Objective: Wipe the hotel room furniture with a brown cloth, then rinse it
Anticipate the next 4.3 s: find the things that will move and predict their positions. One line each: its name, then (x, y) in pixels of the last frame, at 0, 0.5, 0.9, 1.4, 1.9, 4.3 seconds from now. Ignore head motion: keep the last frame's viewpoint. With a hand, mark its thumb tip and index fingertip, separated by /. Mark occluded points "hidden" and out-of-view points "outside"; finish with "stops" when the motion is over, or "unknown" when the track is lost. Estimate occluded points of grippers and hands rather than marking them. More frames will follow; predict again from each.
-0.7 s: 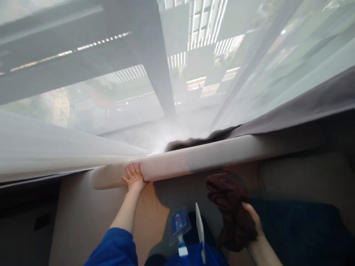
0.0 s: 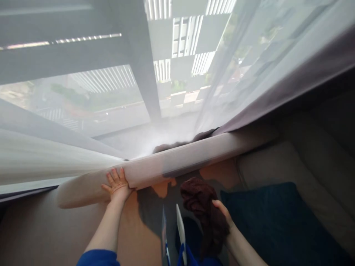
brown cloth: (205, 212) outside hidden hidden hidden hidden
left hand: (131, 186)/(119, 168) outside unknown
right hand: (208, 199)/(201, 200) outside unknown

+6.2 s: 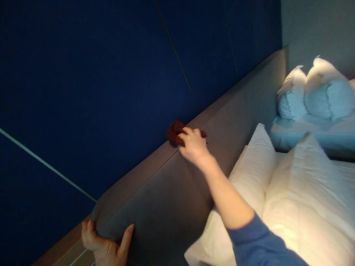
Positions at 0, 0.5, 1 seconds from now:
brown cloth: (179, 133) (136, 131) (159, 147)
left hand: (130, 224)/(90, 219) (131, 235)/(90, 231) (139, 237)/(95, 239)
right hand: (181, 146)/(178, 141) (144, 138)/(137, 131) (154, 149)/(155, 147)

